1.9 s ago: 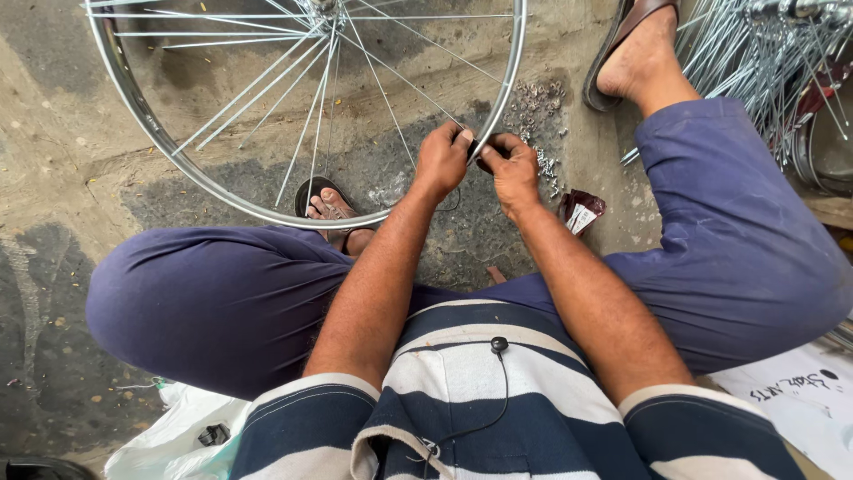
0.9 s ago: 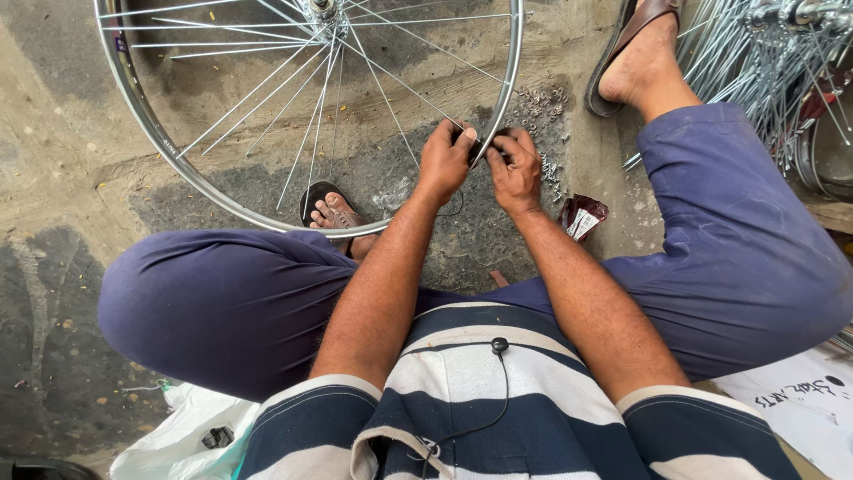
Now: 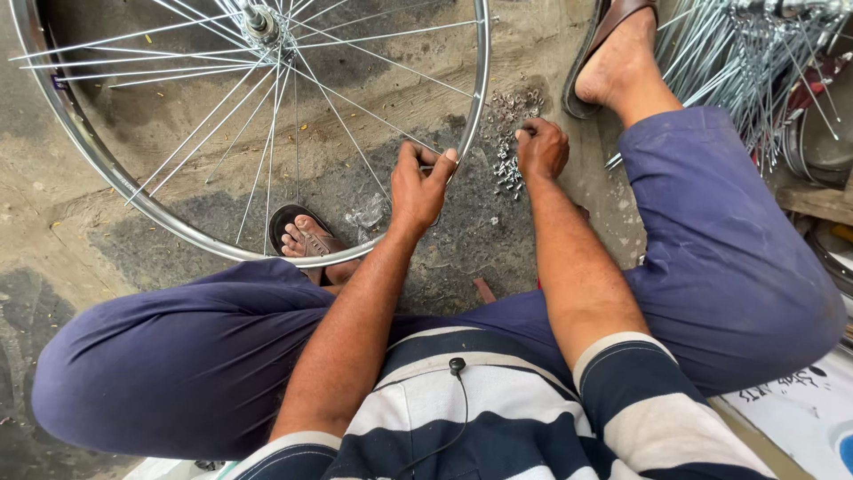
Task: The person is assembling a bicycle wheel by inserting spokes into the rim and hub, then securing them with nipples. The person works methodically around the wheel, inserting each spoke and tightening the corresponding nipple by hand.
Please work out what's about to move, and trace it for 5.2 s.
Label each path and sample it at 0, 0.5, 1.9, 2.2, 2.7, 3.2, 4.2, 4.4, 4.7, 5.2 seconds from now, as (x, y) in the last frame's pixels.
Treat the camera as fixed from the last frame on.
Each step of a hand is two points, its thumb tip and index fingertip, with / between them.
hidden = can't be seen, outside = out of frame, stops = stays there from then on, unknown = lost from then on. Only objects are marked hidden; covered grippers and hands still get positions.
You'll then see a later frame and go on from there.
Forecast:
silver spoked bicycle wheel: (267, 32) (278, 57) (284, 47) (285, 49) (290, 59) (284, 52) (293, 87) stops
left hand: (453, 154)/(433, 164) (466, 166)/(457, 162) (465, 169)/(466, 165) (471, 160)/(471, 156) (472, 160)/(469, 155) (452, 156)/(449, 144) (450, 159)/(445, 171) stops
right hand: (521, 134)/(525, 129) (526, 122)/(528, 113) (541, 142)/(548, 142) (531, 123)/(534, 115) (479, 166)/(481, 156) (477, 116)/(473, 112) (469, 182)/(481, 174) stops

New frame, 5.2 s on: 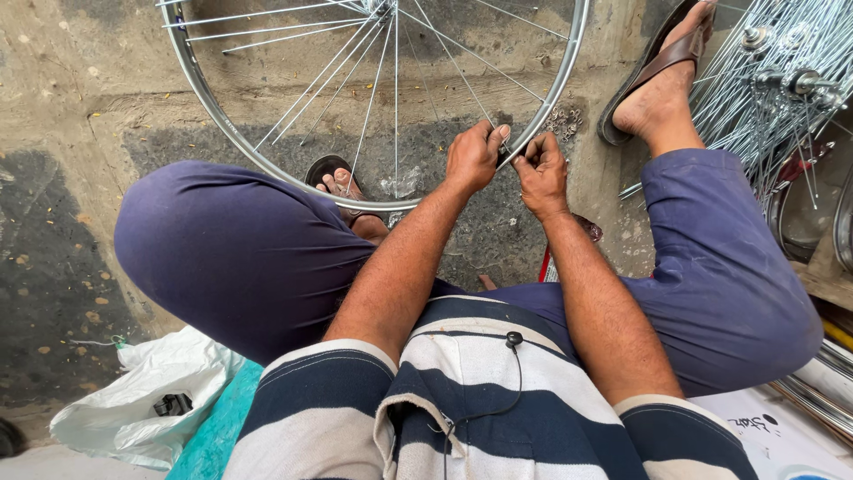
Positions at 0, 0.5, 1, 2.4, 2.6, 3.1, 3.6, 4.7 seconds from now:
silver spoked bicycle wheel: (381, 7) outside outside outside outside outside outside outside
left hand: (506, 126)/(492, 146) (517, 136)/(509, 141) (513, 138)/(507, 137) (519, 143)/(510, 145) (519, 142)/(501, 145) (515, 141)/(502, 149) (520, 136)/(508, 139) (516, 130)/(500, 144)
right hand: (517, 157)/(530, 155) (517, 151)/(529, 149) (573, 155)/(579, 153) (569, 141)/(568, 143) (592, 118)/(594, 118) (602, 120)/(602, 111) (546, 127)/(547, 121) (554, 123)/(557, 121)

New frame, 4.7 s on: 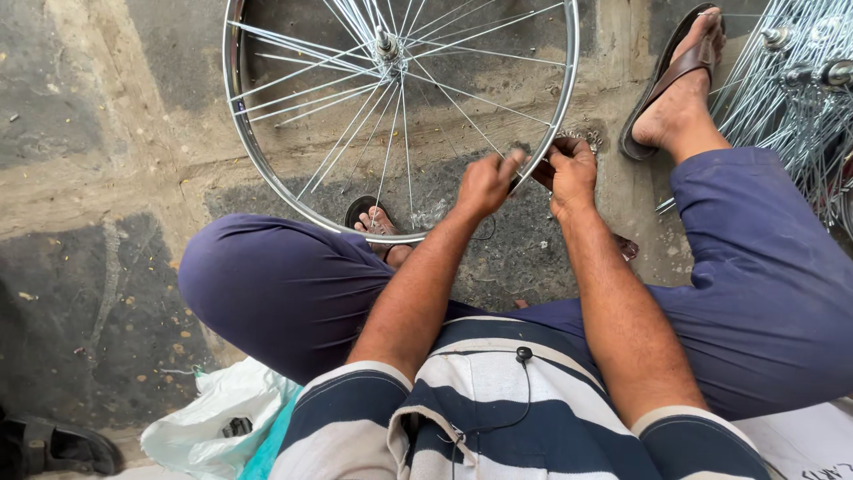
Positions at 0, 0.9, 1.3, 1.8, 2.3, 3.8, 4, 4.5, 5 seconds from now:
left hand: (513, 156)/(502, 170) (382, 113)/(381, 113) (429, 115)/(412, 114) (475, 81)/(460, 89) (407, 119)/(391, 85) (434, 120)/(428, 126) (385, 74)/(385, 79) (354, 77)/(356, 69) (314, 92)/(313, 98)
right hand: (550, 145)/(554, 143) (550, 129)/(556, 128) (551, 126)/(556, 124) (550, 127)/(554, 122) (548, 123)/(553, 121) (543, 123)/(550, 122) stops

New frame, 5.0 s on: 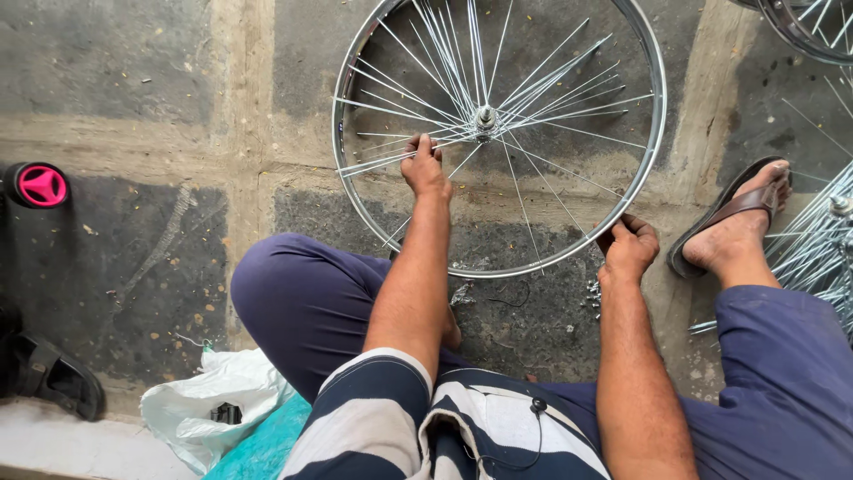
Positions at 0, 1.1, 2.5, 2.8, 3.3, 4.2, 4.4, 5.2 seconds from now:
silver spoked bicycle wheel: (486, 121) (490, 115) (459, 123) (460, 121) (466, 117) (473, 96) (472, 99) (478, 101)
left hand: (425, 130)/(422, 135) (519, 204)/(514, 211) (547, 227)/(538, 237) (547, 226)/(538, 236) (553, 231)/(546, 237) (558, 233)/(541, 235) (558, 237)/(545, 239) (560, 234)/(550, 233)
right hand: (616, 218)/(620, 214) (610, 215)/(616, 213) (553, 256)/(568, 255) (553, 256)/(571, 256) (557, 254)/(566, 249) (641, 238)/(643, 232) (639, 230)/(641, 222) (618, 266)/(618, 259)

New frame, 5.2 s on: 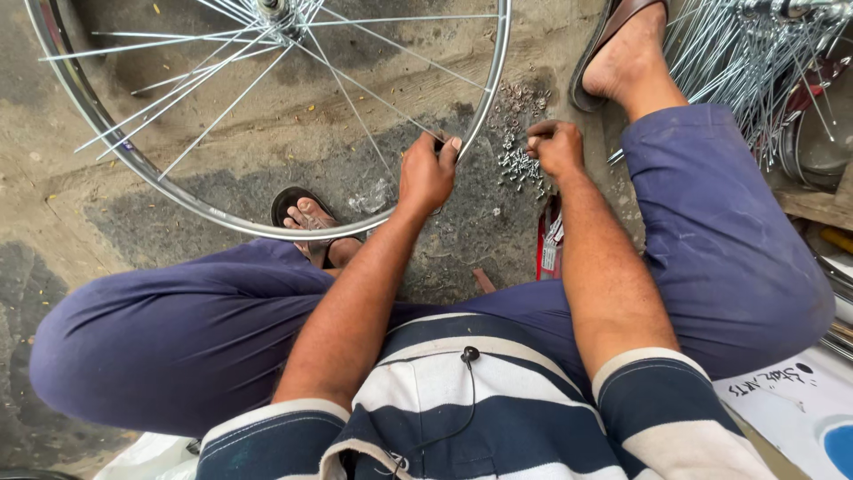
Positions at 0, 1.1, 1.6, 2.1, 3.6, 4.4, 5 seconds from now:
silver spoked bicycle wheel: (279, 16) (284, 16) (278, 16) (290, 20) (287, 58) (280, 19) (283, 17)
left hand: (456, 143)/(447, 144) (449, 130)/(452, 148) (462, 141)/(448, 149) (463, 140)/(453, 146) (445, 141)/(434, 159) (458, 146)/(445, 149) (460, 153)/(446, 161)
right hand: (532, 138)/(529, 130) (551, 163)/(549, 163) (541, 117)/(540, 115) (510, 128)/(512, 118) (461, 170)/(476, 158) (529, 137)/(534, 132) (523, 130)/(529, 128)

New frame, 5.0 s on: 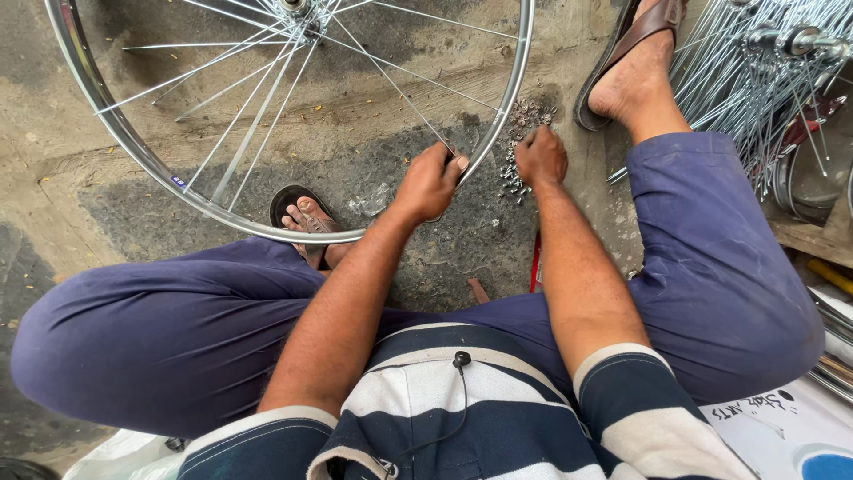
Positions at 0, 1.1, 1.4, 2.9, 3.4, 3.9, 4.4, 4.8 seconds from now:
silver spoked bicycle wheel: (300, 12) (292, 17) (292, 18) (319, 28) (324, 31) (315, 28) stops
left hand: (467, 160)/(452, 167) (470, 163)/(461, 163) (469, 159)/(458, 159) (299, 104)/(303, 114) (336, 87)/(330, 111) (291, 75)/(293, 75) (237, 69)/(218, 53) (265, 87)/(264, 100)
right hand: (528, 141)/(534, 140) (514, 148)/(524, 151) (524, 137)/(526, 137) (502, 131)/(507, 120) stops

